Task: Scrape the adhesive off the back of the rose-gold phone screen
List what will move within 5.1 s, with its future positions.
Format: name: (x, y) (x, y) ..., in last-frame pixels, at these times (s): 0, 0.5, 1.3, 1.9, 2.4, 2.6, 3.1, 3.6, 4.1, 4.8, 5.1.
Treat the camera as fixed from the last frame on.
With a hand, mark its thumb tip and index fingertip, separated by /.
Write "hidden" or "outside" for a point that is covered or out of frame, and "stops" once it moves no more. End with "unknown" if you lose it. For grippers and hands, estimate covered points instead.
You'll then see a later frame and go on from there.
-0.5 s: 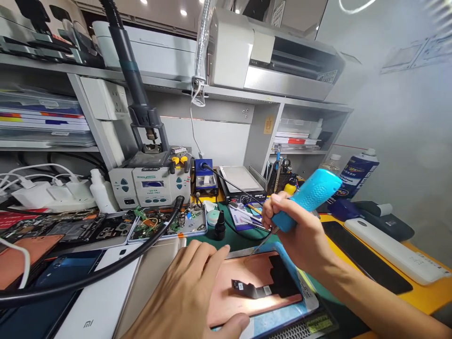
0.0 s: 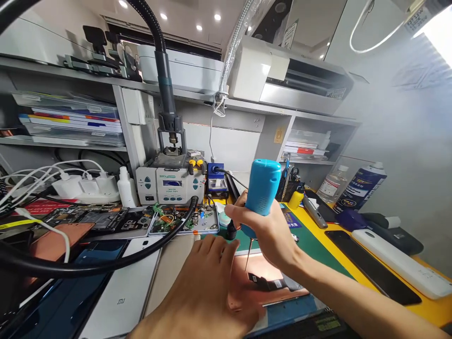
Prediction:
blue electric glue remover tool: (260, 196) (259, 195) (293, 194) (293, 194) (300, 198) (299, 199) (291, 202) (287, 206) (294, 211) stops
left hand: (253, 307)/(245, 256) (241, 308)/(240, 264) (226, 309)/(224, 258) (233, 307)/(229, 258) (235, 312)/(227, 257) (241, 313)/(232, 256) (242, 311)/(236, 264) (246, 310)/(236, 271) (244, 310)/(237, 262) (246, 312)/(236, 265) (243, 312)/(237, 263)
right hand: (225, 207)/(243, 221) (225, 206)/(238, 218) (260, 207)/(274, 216) (260, 208)/(276, 221) (256, 206)/(269, 219) (256, 206)/(268, 218) (248, 204)/(259, 219) (239, 210)/(249, 223) (238, 216)/(249, 230) (239, 218)/(249, 234) (242, 216)/(253, 231)

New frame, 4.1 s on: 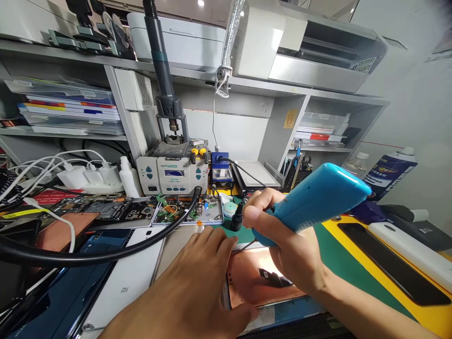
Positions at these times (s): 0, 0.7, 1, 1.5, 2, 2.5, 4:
blue electric glue remover tool: (312, 203) (315, 204) (315, 203) (319, 204) (320, 204) (330, 212) (362, 213)
left hand: (250, 307)/(243, 255) (252, 309)/(242, 258) (248, 309)/(242, 256) (250, 309)/(244, 260) (247, 305)/(244, 259) (246, 299)/(242, 258) (239, 296)/(238, 246)
right hand: (244, 208)/(256, 224) (244, 210)/(256, 229) (248, 208)/(260, 225) (247, 211)/(259, 228) (250, 211)/(263, 231) (254, 223)/(272, 243) (279, 253)/(316, 261)

